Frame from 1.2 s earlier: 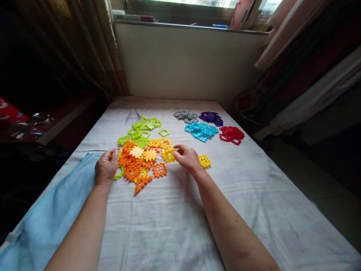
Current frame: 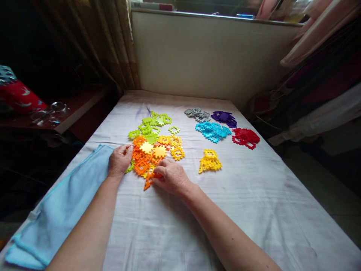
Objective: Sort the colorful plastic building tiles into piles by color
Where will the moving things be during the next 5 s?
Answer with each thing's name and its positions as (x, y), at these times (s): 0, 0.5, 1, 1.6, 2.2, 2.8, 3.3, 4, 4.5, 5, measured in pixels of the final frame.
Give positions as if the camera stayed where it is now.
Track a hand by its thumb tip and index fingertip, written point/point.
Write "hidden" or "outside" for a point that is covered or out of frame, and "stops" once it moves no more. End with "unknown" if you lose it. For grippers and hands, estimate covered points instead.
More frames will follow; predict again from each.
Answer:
yellow cutout tile: (149, 173) (147, 174) (149, 170) (215, 153) (215, 154) (214, 155) hidden hidden hidden hidden
yellow square frame tile: (178, 153) (178, 153) (178, 153) (178, 153) (178, 153) (177, 153) (202, 149) (205, 153) (205, 153) hidden
yellow lattice tile: hidden hidden hidden hidden hidden hidden (176, 150) (175, 149) (176, 156) (198, 153)
right hand: (152, 180)/(156, 176) (151, 176)/(154, 175) (152, 172)/(156, 176) (222, 146)/(219, 150) (199, 145)/(196, 146) (174, 157)/(178, 152) (199, 153)/(201, 147) (176, 157)/(174, 152) (178, 160)/(178, 159) (200, 149)/(197, 148)

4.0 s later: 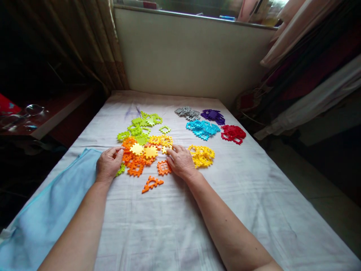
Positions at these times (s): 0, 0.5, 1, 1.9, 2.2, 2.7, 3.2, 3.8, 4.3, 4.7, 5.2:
yellow lattice tile: (166, 149) (168, 156) (189, 151) hidden hidden (191, 153) stops
yellow perforated tile: (166, 141) (166, 141) (166, 141) (165, 141) (166, 140) (204, 148) (202, 152) hidden hidden hidden hidden
solid yellow gear tile: (151, 152) (151, 152) (151, 152) (151, 152) (151, 152) (151, 152) (151, 152) (150, 152) (149, 151) (149, 146) (203, 144)
right hand: (167, 157)/(166, 152) (169, 160)/(170, 159) (191, 148)/(188, 146) (169, 147)/(166, 136) (168, 146)/(168, 137) (206, 154)/(204, 144) (201, 148)/(199, 142) (151, 157)/(148, 147) (151, 157)/(151, 150) (152, 147)/(153, 150) (207, 137)/(204, 139)

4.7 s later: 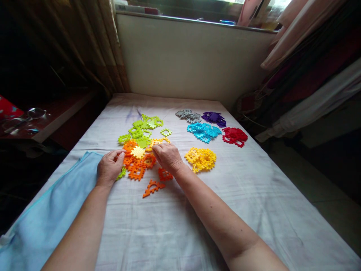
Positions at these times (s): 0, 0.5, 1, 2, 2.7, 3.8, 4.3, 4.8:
solid yellow gear tile: (150, 149) (205, 147) (215, 154) (217, 155) (217, 155) (217, 155) (217, 155) hidden
solid yellow gear tile: (138, 152) (138, 152) (138, 152) (138, 152) (138, 152) (141, 156) (159, 162) (215, 146)
yellow open frame tile: hidden (149, 160) (149, 160) (145, 160) (205, 151) hidden hidden hidden
cluster of orange tiles: (135, 164) (135, 164) (135, 164) (135, 175) (135, 174) (144, 167) stops
left hand: (122, 154)/(125, 153) (122, 154)/(125, 153) (121, 152)/(124, 151) (133, 160)/(135, 165) (127, 157)/(130, 165) (134, 159)/(137, 157) (153, 164)/(156, 163) (115, 158)/(112, 152)
right hand: (154, 150)/(154, 153) (209, 140)/(205, 142) (218, 145)/(216, 148) (149, 164)/(148, 161) (203, 153)/(203, 147) (178, 154)/(175, 151) (162, 161)/(160, 161) (217, 141)/(213, 141)

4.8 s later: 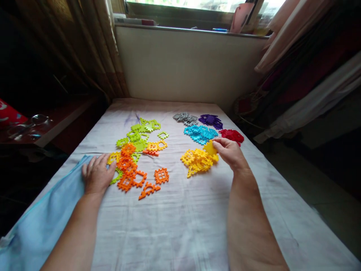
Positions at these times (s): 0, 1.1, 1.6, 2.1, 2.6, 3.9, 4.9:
solid yellow gear tile: (210, 148) (214, 159) hidden hidden hidden hidden hidden
yellow square lattice tile: (114, 158) (127, 151) (162, 167) (201, 156) (197, 158) hidden hidden
yellow toothed tile: (152, 147) (152, 147) (152, 147) (152, 147) (152, 147) (152, 147) (182, 153)
cluster of orange tiles: (129, 171) (129, 171) (129, 171) (129, 171) (129, 171) (128, 173) (142, 171)
left hand: (113, 161)/(111, 155) (124, 157)/(121, 155) (162, 172)/(160, 167) (153, 167)/(153, 162) (152, 168)/(154, 164) (132, 150)/(122, 149) (180, 153)/(176, 154)
right hand: (211, 143)/(209, 143) (207, 145)/(204, 144) (166, 169)/(168, 173) (201, 157)/(199, 156) (202, 150)/(199, 149) (200, 151)/(196, 150) (184, 154)/(185, 160)

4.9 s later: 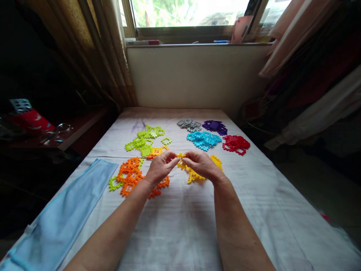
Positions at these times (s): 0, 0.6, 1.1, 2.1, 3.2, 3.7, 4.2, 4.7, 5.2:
yellow toothed tile: (181, 158) (211, 158) (213, 163) hidden hidden hidden hidden hidden hidden
yellow hollow square tile: (161, 151) (161, 151) (161, 151) (166, 150) (192, 160) hidden hidden hidden hidden
pile of yellow tiles: (200, 169) (200, 169) (200, 169) (200, 169) (199, 167) (218, 168) (242, 170) (244, 171) (237, 171)
orange square lattice tile: (164, 182) (164, 182) (164, 182) (164, 182) (164, 182) (164, 182) (164, 182) (164, 182) (153, 185)
orange triangular tile: (155, 193) (155, 193) (155, 193) (155, 193) (155, 193) (155, 193) (155, 193) (155, 193) (148, 196)
cluster of orange tiles: (131, 175) (131, 175) (131, 175) (131, 175) (131, 175) (131, 175) (131, 175) (131, 175) (121, 176)
left hand: (179, 158)/(177, 159) (160, 155)/(156, 154) (158, 146)/(158, 148) (168, 156)/(167, 152) (186, 165)/(187, 158) (174, 168)/(174, 156) (176, 169)/(176, 158) (175, 165)/(175, 156) (159, 194)/(160, 173)
right hand: (183, 159)/(185, 166) (214, 155)/(211, 157) (213, 151)/(211, 150) (213, 159)/(210, 160) (198, 156)/(196, 151) (184, 165)/(186, 164) (208, 162)/(209, 162) (202, 160)/(203, 157) (176, 173)/(176, 170)

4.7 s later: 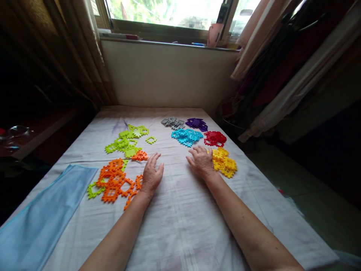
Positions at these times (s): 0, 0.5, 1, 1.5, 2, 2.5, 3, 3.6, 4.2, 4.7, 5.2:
orange square lattice tile: (139, 181) (144, 181) (145, 165) (146, 165) (159, 154) (168, 151) (163, 147) stops
orange triangular tile: (129, 201) (138, 194) (138, 184) (139, 176) (139, 176) (139, 176) (139, 175) (154, 155) (164, 150) stops
orange square frame tile: hidden hidden hidden (125, 176) (125, 176) (125, 176) (125, 176) (125, 176) (132, 177) (138, 181) (157, 158)
cluster of orange tiles: (113, 179) (109, 176) (108, 168) (121, 171) (114, 169) (114, 169) (114, 169) (118, 170) (121, 168) (126, 167) (125, 168)
lime green square frame tile: (95, 190) (95, 190) (95, 190) (95, 190) (95, 190) (95, 190) (95, 190) (106, 185) (115, 185) (120, 185) (120, 185)
left hand: (161, 164)/(160, 154) (145, 195)/(145, 173) (142, 170)/(140, 157) (118, 163)/(115, 159) (87, 159)/(98, 158) (82, 160)/(92, 159) (92, 160)/(100, 160) (109, 163)/(113, 161) (111, 160)/(116, 157) (115, 159)/(120, 157) (102, 157)/(111, 157)
right hand: (187, 156)/(187, 153) (162, 171)/(162, 168) (155, 167)/(153, 165) (148, 172)/(150, 161) (160, 161)/(165, 154) (170, 157)/(175, 151) (148, 173)/(147, 167) (158, 160)/(160, 158) (167, 154)/(168, 151) (138, 186)/(136, 171) (156, 163)/(155, 156)

